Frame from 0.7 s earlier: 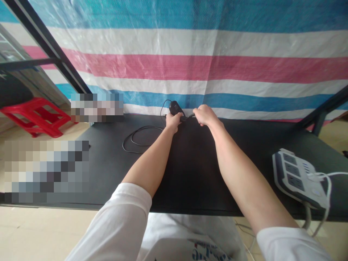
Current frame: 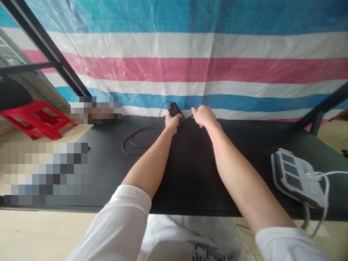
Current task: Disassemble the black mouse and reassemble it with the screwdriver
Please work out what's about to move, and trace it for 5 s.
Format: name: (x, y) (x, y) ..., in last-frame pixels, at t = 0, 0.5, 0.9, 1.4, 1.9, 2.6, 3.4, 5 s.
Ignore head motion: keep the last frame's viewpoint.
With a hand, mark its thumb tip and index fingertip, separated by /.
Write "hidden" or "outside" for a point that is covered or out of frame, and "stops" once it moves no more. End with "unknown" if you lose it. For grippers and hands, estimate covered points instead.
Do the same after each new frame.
small black-handled screwdriver: (192, 116) (191, 115) (191, 116) (192, 116) (192, 115) (192, 115) (192, 115) (213, 115)
right hand: (193, 107)/(194, 116) (192, 111)/(191, 116) (192, 109)/(193, 117) (194, 108)/(195, 115) (192, 108)/(193, 119) (194, 111)/(194, 118) (194, 110)/(195, 116) (212, 117)/(212, 116)

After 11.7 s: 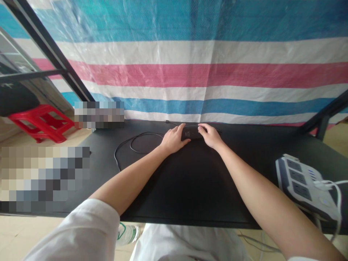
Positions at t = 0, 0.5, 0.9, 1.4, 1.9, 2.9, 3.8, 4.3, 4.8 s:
black wired mouse: (192, 133) (192, 132) (193, 132) (192, 132) (192, 131) (190, 130) (180, 122) (179, 119) (179, 118)
small black-handled screwdriver: hidden hidden hidden hidden hidden hidden (208, 129) (207, 121) (208, 122)
left hand: (189, 139)/(185, 124) (189, 141)/(185, 124) (187, 140)/(185, 123) (188, 139)/(184, 124) (188, 139)/(183, 124) (186, 135)/(183, 127) (180, 131)/(174, 120) (181, 127)/(177, 122) (183, 125)/(179, 120)
right hand: (197, 127)/(196, 125) (199, 126)/(197, 127) (199, 126)/(197, 129) (199, 126)/(196, 128) (198, 126)/(197, 125) (193, 130)/(195, 124) (208, 130)/(210, 127) (207, 125)/(207, 124) (207, 121)/(207, 122)

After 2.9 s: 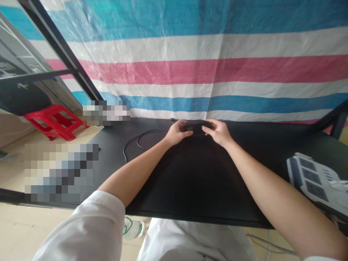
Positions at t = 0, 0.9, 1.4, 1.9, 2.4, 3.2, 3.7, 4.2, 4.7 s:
black wired mouse: (196, 128) (186, 119) (185, 117) (185, 116) (186, 116) (189, 117) stops
small black-handled screwdriver: hidden (214, 126) (213, 119) (214, 119) (209, 119) (209, 119) (207, 123) stops
left hand: (192, 133)/(189, 125) (186, 129)/(180, 118) (187, 125)/(183, 120) (189, 122)/(184, 117) (189, 123)/(185, 114) (190, 125)/(186, 113) (189, 122)/(185, 115) stops
right hand: (200, 127)/(201, 121) (214, 128)/(216, 125) (213, 122)/(213, 121) (214, 119)/(214, 119) (208, 119)/(208, 120) (208, 119)/(208, 119) (209, 121)/(207, 128) (208, 123)/(206, 123) (206, 122)/(205, 122)

